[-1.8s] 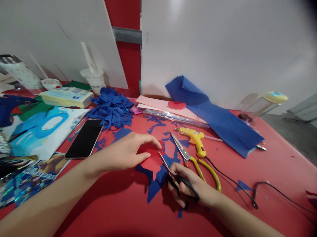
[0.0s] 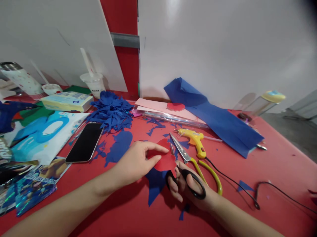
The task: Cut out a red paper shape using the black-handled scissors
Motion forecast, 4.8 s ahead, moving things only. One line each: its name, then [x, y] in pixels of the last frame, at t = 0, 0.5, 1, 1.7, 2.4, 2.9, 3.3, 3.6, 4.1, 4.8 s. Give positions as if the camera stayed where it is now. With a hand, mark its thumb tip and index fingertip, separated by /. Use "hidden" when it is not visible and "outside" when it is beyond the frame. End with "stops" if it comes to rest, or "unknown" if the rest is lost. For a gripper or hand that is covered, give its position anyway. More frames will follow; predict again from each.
red paper shape with blue backing: [165, 157] [167, 157] [167, 156] [162, 156] [168, 158] [170, 159] [170, 160] [170, 161] stops
left hand: [160, 156]/[168, 153] [162, 157]/[170, 152] [162, 156]/[170, 149] [157, 156]/[167, 150] [163, 158]/[170, 150] [167, 160]/[172, 150] [167, 161]/[171, 150] [168, 162]/[171, 151] stops
right hand: [189, 177]/[177, 179] [188, 177]/[178, 177] [193, 174]/[179, 176] [188, 177]/[179, 178] [188, 175]/[176, 177] [186, 177]/[176, 176] [185, 177]/[178, 182] [184, 178]/[174, 176] [180, 177]/[175, 177] [181, 177]/[174, 176]

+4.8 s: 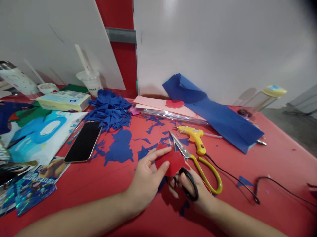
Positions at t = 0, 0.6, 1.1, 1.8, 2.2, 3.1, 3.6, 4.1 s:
black-handled scissors: [181, 172] [184, 173] [186, 172] [186, 172] [185, 168] [189, 168] [188, 169] [182, 163]
red paper shape with blue backing: [170, 161] [170, 160] [170, 161] [171, 162] [169, 160] [171, 169] [170, 170] [156, 150]
left hand: [169, 161]/[170, 149] [167, 160]/[171, 148] [169, 162]/[172, 150] [167, 162]/[172, 152] [166, 160]/[174, 150] [176, 164]/[175, 163] [176, 165]/[174, 165] [164, 145]/[164, 143]
right hand: [181, 175]/[173, 173] [185, 176]/[175, 174] [188, 174]/[171, 172] [186, 174]/[177, 175] [187, 168]/[180, 168] [176, 169]/[191, 167] [175, 169]/[190, 168] [176, 166]/[185, 165]

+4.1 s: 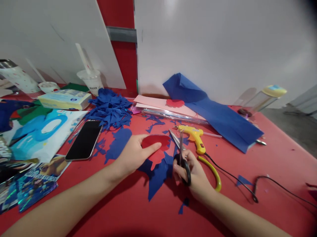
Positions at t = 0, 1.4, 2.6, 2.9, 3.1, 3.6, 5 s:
black-handled scissors: [181, 161] [179, 172] [179, 172] [179, 171] [179, 171] [177, 173] [183, 162]
red paper shape with blue backing: [156, 148] [159, 154] [157, 151] [158, 152] [158, 152] [154, 152] [157, 151]
left hand: [163, 144]/[164, 142] [165, 148]/[165, 152] [163, 146]/[165, 141] [164, 146]/[165, 143] [164, 146]/[163, 142] [161, 147]/[158, 143] [165, 147]/[161, 142]
right hand: [175, 164]/[184, 163] [180, 178]/[176, 174] [185, 178]/[177, 173] [185, 178]/[178, 173] [184, 177]/[177, 173] [185, 180]/[177, 174] [177, 165]/[183, 162]

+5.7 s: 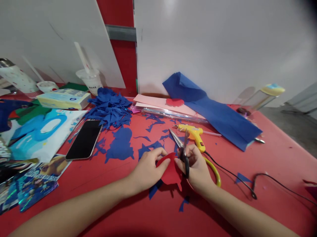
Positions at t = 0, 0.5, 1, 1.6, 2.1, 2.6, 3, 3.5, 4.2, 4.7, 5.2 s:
black-handled scissors: [184, 157] [182, 157] [181, 167] [183, 170] [181, 170] [180, 170] [180, 170] [183, 168] [183, 169] [187, 169] [184, 169]
red paper shape with blue backing: [170, 169] [160, 156] [157, 153] [158, 159] [157, 162] [158, 160] [160, 160] [164, 161] stops
left hand: [169, 160]/[167, 163] [162, 146]/[157, 152] [159, 141]/[153, 146] [160, 146]/[156, 150] [160, 149]/[154, 151] [161, 148]/[155, 150] [163, 147]/[156, 150] [166, 150]/[158, 153] stops
right hand: [174, 162]/[187, 158] [174, 158]/[183, 157] [186, 173]/[178, 166] [189, 177]/[177, 170] [193, 176]/[177, 174] [191, 176]/[178, 174] [191, 177]/[178, 173] [197, 171]/[178, 174] [189, 172]/[177, 175] [197, 165]/[173, 174] [191, 168]/[172, 172]

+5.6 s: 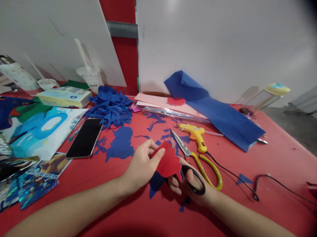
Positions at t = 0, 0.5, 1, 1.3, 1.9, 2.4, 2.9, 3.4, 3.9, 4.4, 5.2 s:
black-handled scissors: [185, 171] [184, 173] [183, 175] [184, 176] [183, 176] [182, 174] [180, 171] [178, 169] [179, 171] [179, 172] [178, 174]
red paper shape with blue backing: [168, 161] [169, 162] [169, 163] [170, 165] [170, 164] [169, 162] [166, 160] [162, 157] [157, 160] [154, 163] [151, 165]
left hand: [166, 149]/[159, 155] [168, 151]/[160, 157] [168, 152]/[162, 158] [169, 153]/[162, 160] [168, 152]/[161, 159] [166, 150]/[159, 157] [166, 149]/[159, 153] [165, 147]/[158, 148] [162, 149]/[156, 150] [161, 152]/[154, 151] [155, 152]/[156, 143]
right hand: [191, 172]/[174, 174] [185, 174]/[172, 173] [182, 176]/[171, 175] [180, 176]/[166, 172] [179, 174]/[171, 174] [177, 173]/[173, 174] [181, 172]/[175, 172] [179, 172]/[177, 171] [185, 175]/[178, 174] [185, 176]/[178, 176] [183, 179]/[177, 176]

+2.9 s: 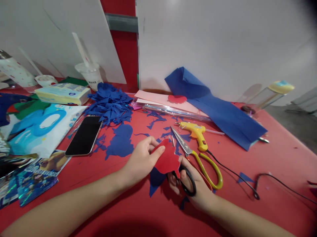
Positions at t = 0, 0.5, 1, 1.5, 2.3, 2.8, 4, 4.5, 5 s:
black-handled scissors: [181, 170] [178, 168] [180, 170] [179, 171] [178, 172] [175, 176] [178, 174] [178, 172] [183, 170]
red paper shape with blue backing: [166, 158] [162, 155] [157, 159] [154, 161] [151, 163] hidden [151, 166] [153, 166] [161, 157]
left hand: [167, 147]/[159, 151] [165, 145]/[158, 146] [163, 147]/[156, 149] [161, 150]/[154, 149] [155, 150]/[156, 141] unknown
right hand: [181, 171]/[176, 170] [179, 171]/[178, 169] [186, 174]/[179, 173] [186, 175]/[178, 175] [184, 178]/[178, 174] [182, 181]/[177, 177] [190, 178]/[174, 177] [187, 178]/[177, 177] [193, 174]/[178, 173]

